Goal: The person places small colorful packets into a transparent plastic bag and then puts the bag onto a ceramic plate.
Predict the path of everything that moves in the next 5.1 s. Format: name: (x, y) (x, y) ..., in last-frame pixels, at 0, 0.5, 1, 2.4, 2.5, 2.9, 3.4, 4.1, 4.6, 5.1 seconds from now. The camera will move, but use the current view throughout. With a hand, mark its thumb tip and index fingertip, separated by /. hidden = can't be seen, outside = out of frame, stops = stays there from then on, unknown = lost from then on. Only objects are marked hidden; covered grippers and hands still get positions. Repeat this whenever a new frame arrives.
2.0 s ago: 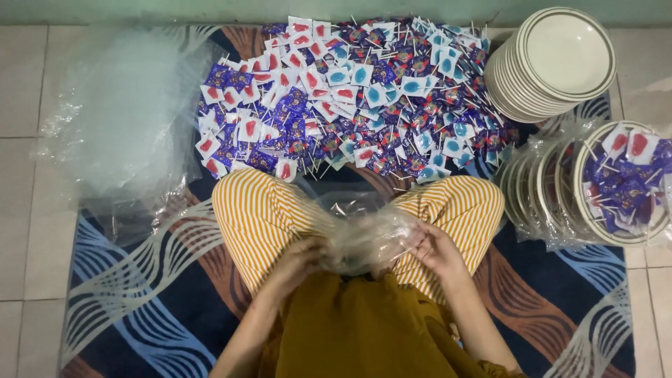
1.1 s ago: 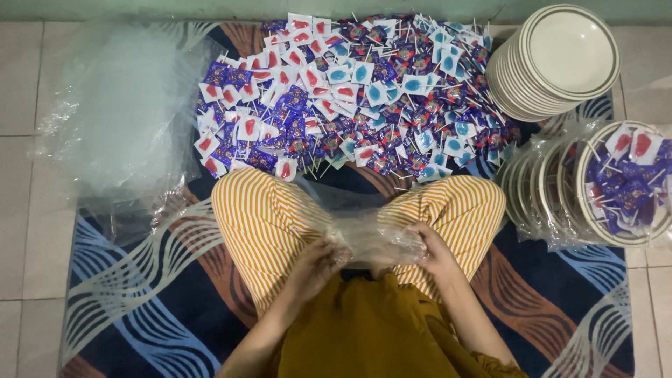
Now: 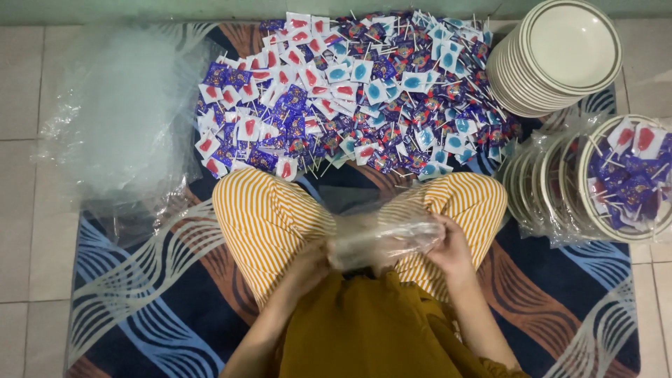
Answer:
transparent plastic bag: (380, 233) (364, 235) (372, 245) (378, 236) (378, 236) (376, 234) (373, 221) (374, 209) (367, 209) (368, 201)
left hand: (332, 246)/(340, 237) (312, 241)/(322, 235) (345, 271)/(348, 271) (320, 237)/(341, 234) (320, 238)/(338, 237) (323, 240)/(332, 242) (354, 273)/(336, 225) (336, 229)/(332, 219) (346, 204)/(337, 186) (340, 201)/(353, 181)
right hand: (433, 215)/(434, 222) (402, 222)/(403, 232) (427, 215)/(429, 213) (433, 216)/(423, 218) (431, 216)/(423, 217) (427, 222)/(424, 220) (416, 227)/(422, 203) (424, 229)/(425, 196) (402, 230)/(397, 220) (398, 227)/(376, 196)

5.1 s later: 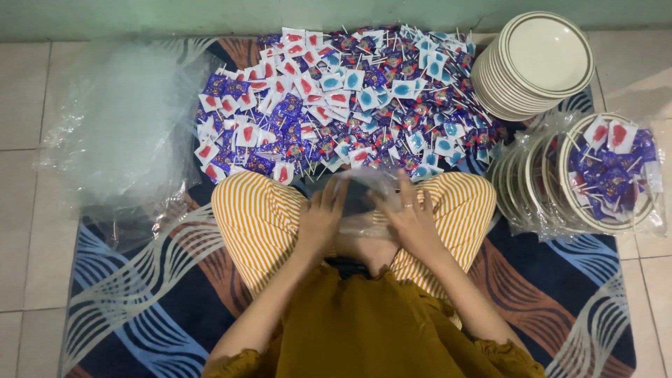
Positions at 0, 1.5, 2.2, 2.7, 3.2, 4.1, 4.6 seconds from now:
transparent plastic bag: (362, 200) (353, 192) (348, 189) (337, 188) (330, 187) (306, 163) (317, 167)
cream ceramic plate with green rim: (547, 56) (550, 37) (406, 219) (366, 233) (360, 223) (348, 217) (346, 229)
left hand: (336, 200)/(348, 180) (322, 238)/(329, 210) (327, 222)/(326, 177) (325, 238)/(327, 200) (313, 246)/(329, 209) (309, 233)/(303, 205) (301, 232)/(300, 197)
right hand: (393, 224)/(370, 195) (571, 50)/(567, 53) (469, 205)/(483, 191) (420, 244)/(414, 241) (385, 252)/(374, 248) (374, 184)/(370, 170) (381, 195)/(374, 185)

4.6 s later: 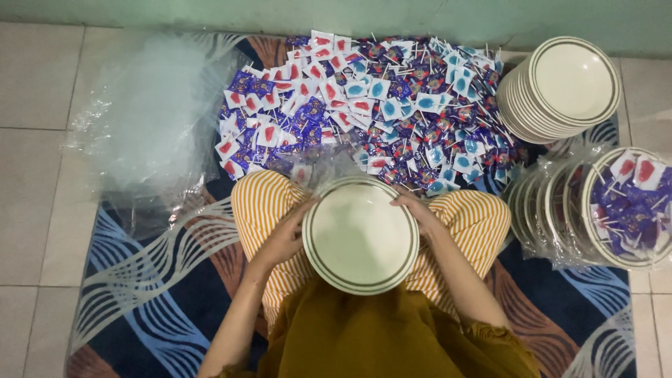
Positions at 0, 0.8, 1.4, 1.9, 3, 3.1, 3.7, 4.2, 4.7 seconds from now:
transparent plastic bag: (336, 170) (361, 177) (371, 185) (374, 196) (378, 189) (379, 211) (370, 196) (366, 160) (369, 169)
cream ceramic plate with green rim: (360, 235) (367, 244) (376, 224) (376, 216) (375, 182) (377, 204) (367, 194) (363, 156) (369, 163)
left hand: (315, 234)/(318, 199) (317, 217)/(317, 211) (325, 235)/(331, 229) (335, 239)/(334, 236) (318, 197)/(318, 194) (319, 220)/(320, 215) (341, 232)/(348, 213) (340, 197)/(345, 179) (351, 172)/(349, 170)
right hand: (396, 203)/(389, 192) (407, 218)/(408, 211) (420, 220)/(429, 220) (417, 215)/(421, 216) (446, 201)/(445, 193) (444, 222)/(443, 215) (404, 227)/(415, 209) (402, 184)/(409, 173) (416, 167)/(415, 169)

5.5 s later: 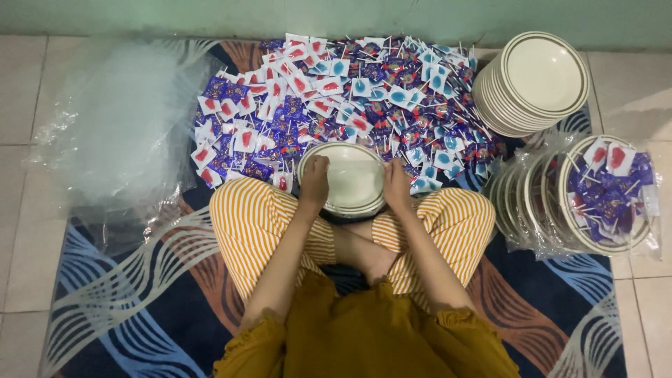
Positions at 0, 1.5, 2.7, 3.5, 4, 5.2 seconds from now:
purple and blue lollipop packet: hidden hidden (345, 224) hidden hidden (332, 171)
purple and blue lollipop packet: hidden hidden (436, 153) (420, 178) hidden (354, 168)
left hand: (323, 165)/(327, 162) (410, 191)/(408, 188) (349, 231)/(355, 220) (351, 225)/(358, 219) (341, 206)/(340, 198) (351, 208)/(349, 205)
right hand: (387, 163)/(387, 167) (412, 179)/(413, 154) (432, 154)/(437, 148) (415, 185)/(422, 174) (364, 216)/(356, 208) (358, 212)/(359, 209)

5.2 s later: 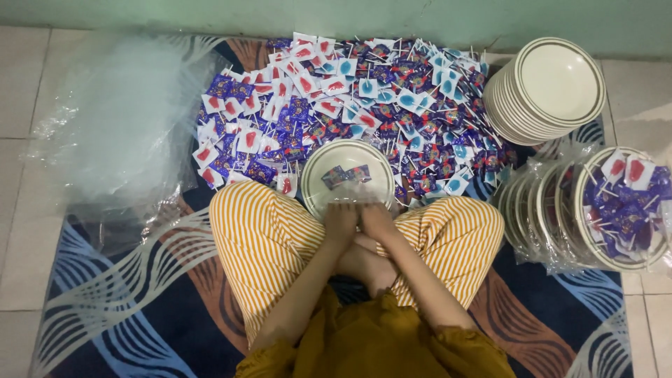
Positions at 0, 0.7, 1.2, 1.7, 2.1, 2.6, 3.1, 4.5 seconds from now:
purple and red lollipop packet: hidden hidden (429, 173) (455, 163) (451, 162) (450, 162) (442, 164) (468, 157)
left hand: (353, 213)/(351, 210) (414, 204)/(413, 189) (416, 196)/(419, 195) (413, 200)/(417, 196) (411, 197)/(413, 194) (416, 195)/(419, 174) (424, 188)/(420, 178) (318, 121)/(280, 123)
right hand: (361, 217)/(362, 214) (426, 195)/(429, 165) (425, 179)/(430, 172) (447, 159)/(457, 158) (442, 161)/(452, 160) (442, 161)/(452, 160) (437, 163)/(445, 161) (458, 153)/(474, 152)

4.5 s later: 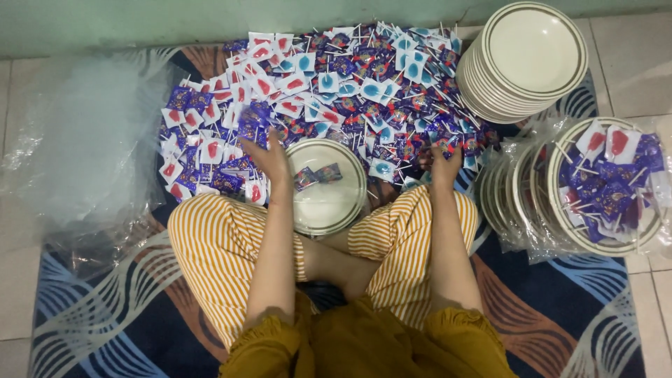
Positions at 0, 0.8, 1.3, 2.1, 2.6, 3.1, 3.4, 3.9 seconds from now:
purple and white lollipop packet: (255, 128) (275, 146) (318, 213) (311, 199) stops
purple and red lollipop packet: (445, 148) (439, 148) (429, 144) (321, 219) hidden hidden hidden hidden
left hand: (277, 129)/(239, 136) (282, 152)/(281, 142) (328, 235)/(320, 217) (308, 228)/(308, 216) (306, 227)/(309, 215) (353, 181)/(359, 167) (364, 168)/(371, 159) (303, 133)/(299, 118)
right hand: (433, 144)/(451, 141) (430, 145)/(448, 143) (422, 154)/(426, 148) (322, 231)/(327, 225) (344, 209)/(332, 205) (378, 182)/(379, 159) (387, 166)/(390, 162) (407, 150)/(408, 148)

